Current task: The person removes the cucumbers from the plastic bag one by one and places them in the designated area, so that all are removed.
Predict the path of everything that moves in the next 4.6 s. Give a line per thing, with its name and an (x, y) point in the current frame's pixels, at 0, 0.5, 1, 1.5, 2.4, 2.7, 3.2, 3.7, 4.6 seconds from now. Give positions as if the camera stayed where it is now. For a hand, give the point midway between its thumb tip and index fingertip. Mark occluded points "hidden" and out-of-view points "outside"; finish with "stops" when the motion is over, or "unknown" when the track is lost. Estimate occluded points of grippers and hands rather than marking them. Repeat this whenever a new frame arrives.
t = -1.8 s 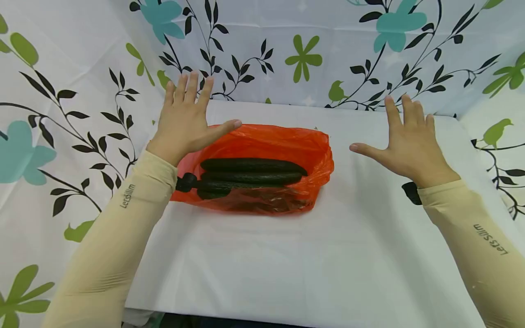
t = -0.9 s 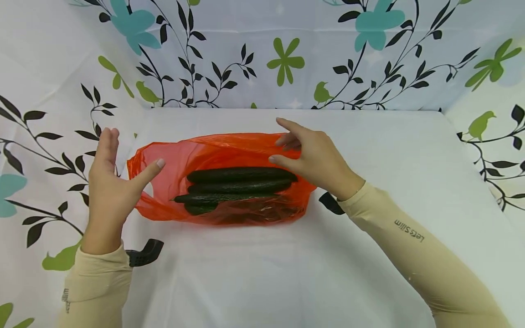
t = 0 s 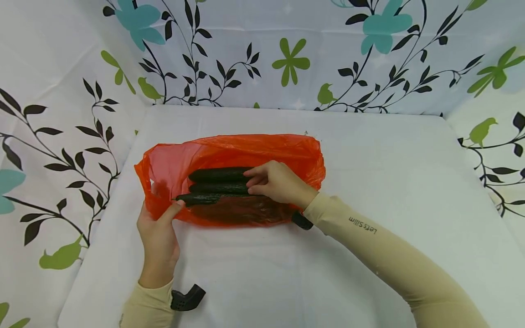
dark green cucumber: (227, 199) (227, 199) (227, 199) (228, 199) (229, 200) (229, 201) (228, 191) (220, 160) (374, 77)
left hand: (165, 188) (163, 194) (161, 197) stops
right hand: (242, 183) (242, 193) (242, 199) (242, 200) (242, 199) (245, 200) (249, 192) (247, 177) (354, 121)

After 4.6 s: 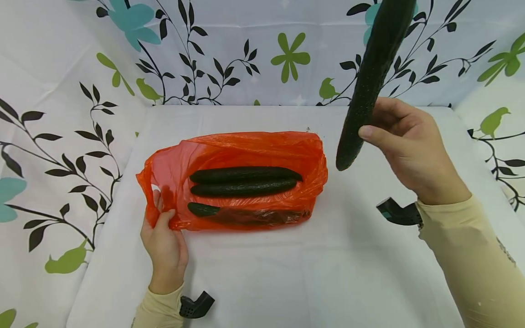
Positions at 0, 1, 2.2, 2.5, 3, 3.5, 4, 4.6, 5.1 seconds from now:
dark green cucumber: (373, 73) (385, 126) (380, 149) stops
left hand: (159, 199) (160, 197) (162, 202) (162, 202) (162, 202) (164, 202) (166, 203) (168, 204) (171, 202)
right hand: (355, 119) (393, 132) (388, 148) (389, 151) (386, 153) (379, 153) (367, 138) (301, 129) (257, 138)

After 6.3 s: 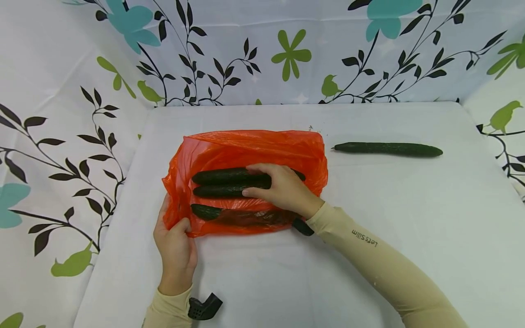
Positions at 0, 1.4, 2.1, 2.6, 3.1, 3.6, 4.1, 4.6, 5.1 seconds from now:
dark green cucumber: (237, 192) (240, 193) (238, 194) (227, 192) (212, 200) (199, 193) hidden (355, 84) (403, 81)
right hand: (241, 180) (254, 190) (254, 191) (252, 190) (249, 196) (251, 192) (265, 175) (324, 132) (364, 126)

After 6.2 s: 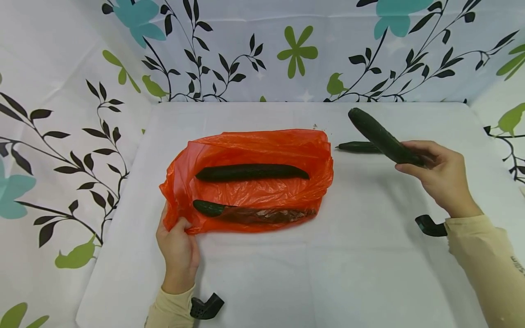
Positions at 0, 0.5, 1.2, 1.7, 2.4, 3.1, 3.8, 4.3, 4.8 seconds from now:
dark green cucumber: (386, 143) (390, 159) (392, 164) (391, 164) stops
right hand: (394, 156) (398, 163) (401, 166) (399, 166) (396, 166) (372, 151) (292, 155) (238, 178) (231, 174)

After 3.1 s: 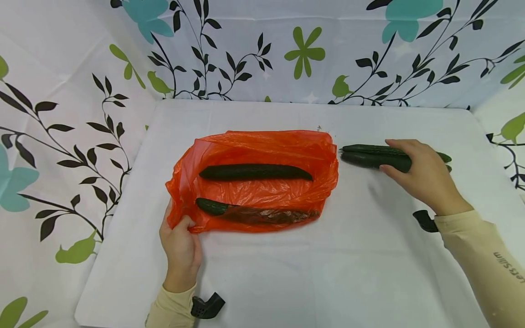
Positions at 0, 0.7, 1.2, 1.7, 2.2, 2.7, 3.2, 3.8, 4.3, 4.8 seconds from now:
dark green cucumber: (256, 171) (256, 171) (256, 171) (256, 171) (256, 171) (255, 171) (255, 174) (254, 176) (249, 182) (240, 191)
right hand: (378, 154) (300, 155) (245, 177) (237, 173) (250, 168) (257, 172) (260, 173) (262, 174) (263, 181) (258, 188)

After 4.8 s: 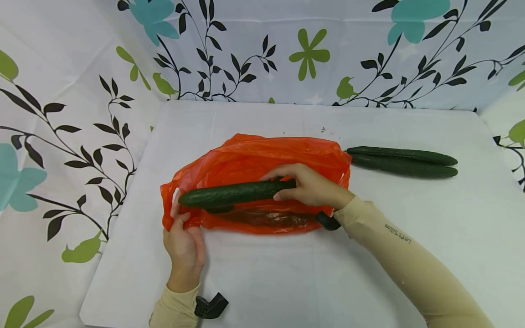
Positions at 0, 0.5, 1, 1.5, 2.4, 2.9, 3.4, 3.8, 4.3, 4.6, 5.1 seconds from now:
dark green cucumber: (244, 192) (228, 201) (233, 166) (323, 89) (393, 116) (404, 150) (407, 164) (407, 172) (406, 179) stops
right hand: (262, 190) (255, 194) (271, 174) (317, 143) (397, 147) (416, 168) (419, 172) (418, 178) (416, 184) stops

